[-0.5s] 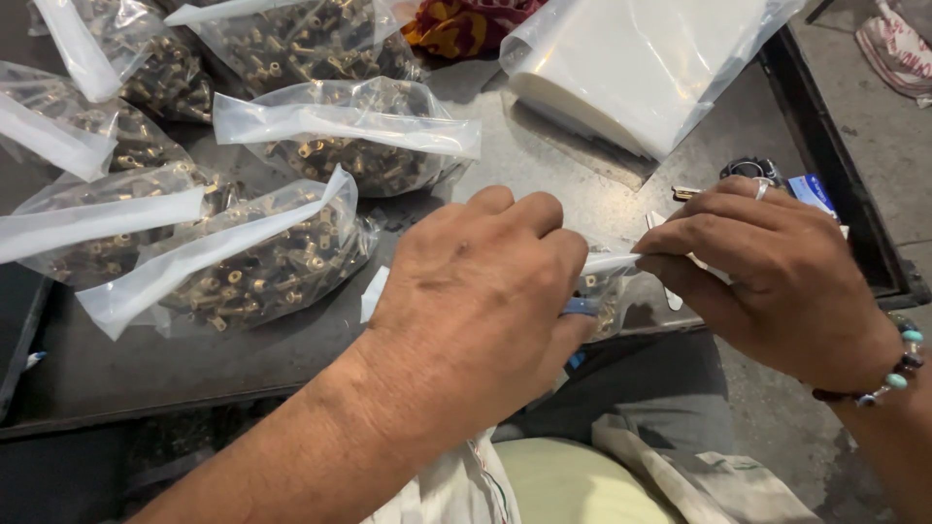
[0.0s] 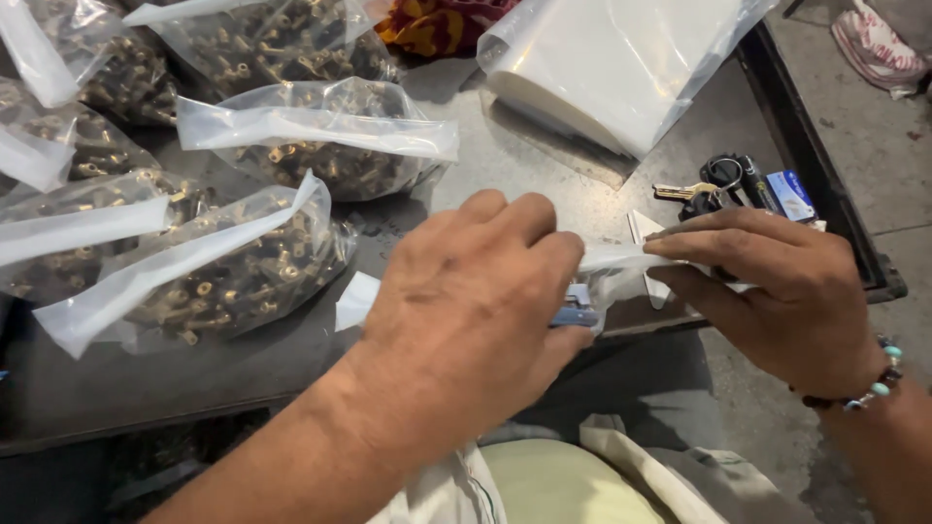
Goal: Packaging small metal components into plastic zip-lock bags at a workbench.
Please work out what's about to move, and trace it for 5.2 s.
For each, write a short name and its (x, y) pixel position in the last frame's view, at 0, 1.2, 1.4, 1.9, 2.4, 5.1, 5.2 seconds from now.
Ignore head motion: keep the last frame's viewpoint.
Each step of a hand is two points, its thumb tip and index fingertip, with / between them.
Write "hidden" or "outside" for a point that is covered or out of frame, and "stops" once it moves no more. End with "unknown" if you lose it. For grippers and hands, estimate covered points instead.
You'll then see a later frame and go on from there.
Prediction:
clear bag of brass parts with folded top: (604, 288) (504, 317) (509, 317) (526, 307) (231, 182) (218, 167) (218, 167)
blue stapler: (574, 311) (322, 370) stops
open clear bag of brass parts: hidden hidden hidden outside outside outside (216, 253)
left hand: (578, 336)/(555, 282) (346, 376)/(299, 303) (417, 386)/(340, 293) (461, 366)/(417, 263) (195, 296)/(64, 144) outside outside
right hand: (662, 283)/(659, 246) (583, 378)/(595, 242) (582, 375)/(588, 246) (579, 365)/(591, 250) (332, 232)/(350, 29) (313, 307)/(323, 155) (352, 378)/(391, 174)

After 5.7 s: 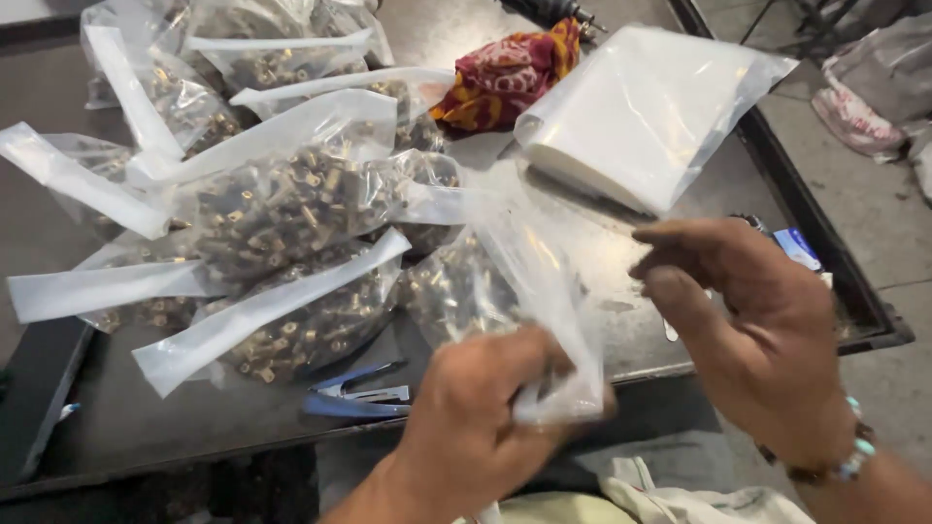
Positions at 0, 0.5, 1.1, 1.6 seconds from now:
open clear bag of brass parts: (488, 291) (488, 303) (520, 319) (518, 352)
left hand: (585, 397)/(560, 360) (569, 380)/(523, 323) (433, 407)/(371, 363) (348, 397)/(305, 455)
right hand: (651, 285)/(650, 239) (536, 382)/(560, 353) (685, 340)/(728, 373) (751, 353)/(836, 383)

